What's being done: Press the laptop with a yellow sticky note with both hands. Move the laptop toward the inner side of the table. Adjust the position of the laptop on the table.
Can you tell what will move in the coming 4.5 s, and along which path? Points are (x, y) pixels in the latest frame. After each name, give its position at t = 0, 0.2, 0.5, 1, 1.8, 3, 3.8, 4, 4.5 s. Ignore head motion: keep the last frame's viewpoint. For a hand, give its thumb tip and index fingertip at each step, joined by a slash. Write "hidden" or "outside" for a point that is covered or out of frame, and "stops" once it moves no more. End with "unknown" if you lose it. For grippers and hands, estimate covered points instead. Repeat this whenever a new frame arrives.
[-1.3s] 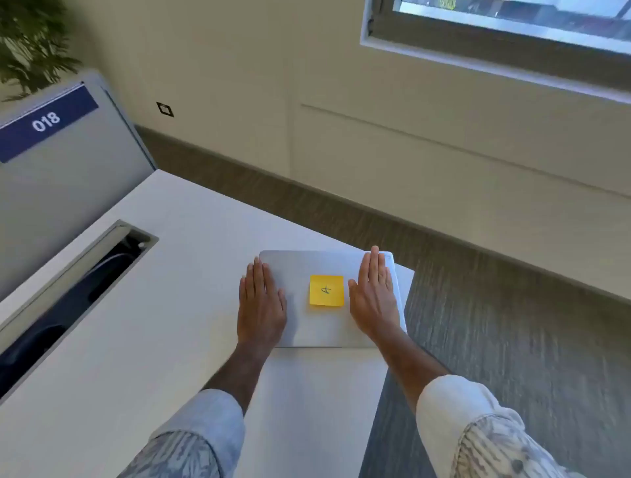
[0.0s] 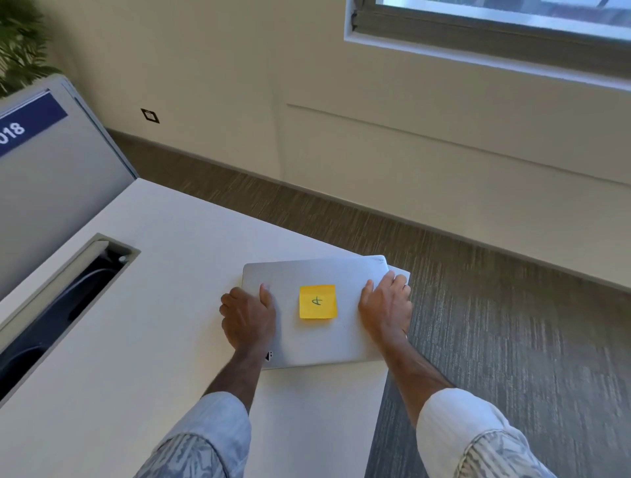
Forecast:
silver laptop with yellow sticky note: (318, 310) (312, 310) (293, 317) (229, 360) (93, 465) outside outside outside outside
left hand: (265, 289)/(243, 302) (253, 289)/(232, 302) (230, 295)/(206, 310) (146, 348)/(122, 369) outside outside outside outside outside
right hand: (371, 285)/(390, 284) (366, 281)/(383, 281) (352, 283)/(368, 282) (291, 306)/(309, 302) (169, 372)/(195, 358) outside/(22, 477) outside outside outside

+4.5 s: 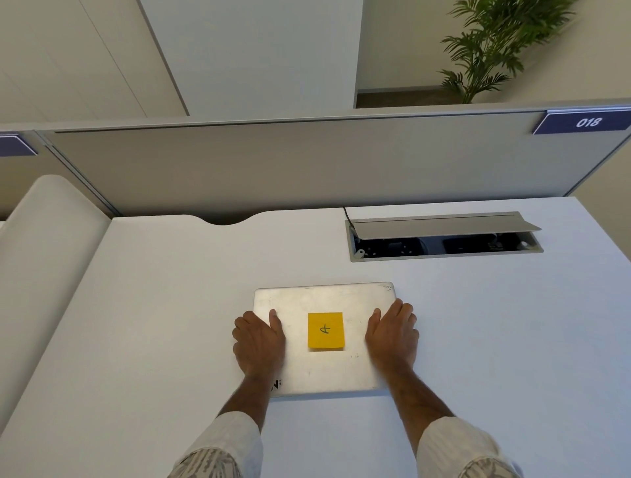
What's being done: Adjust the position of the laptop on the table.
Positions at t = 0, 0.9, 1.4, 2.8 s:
right hand: (378, 313)/(395, 312) (378, 314)/(394, 314) (378, 314)/(394, 313) (371, 314)/(392, 294)

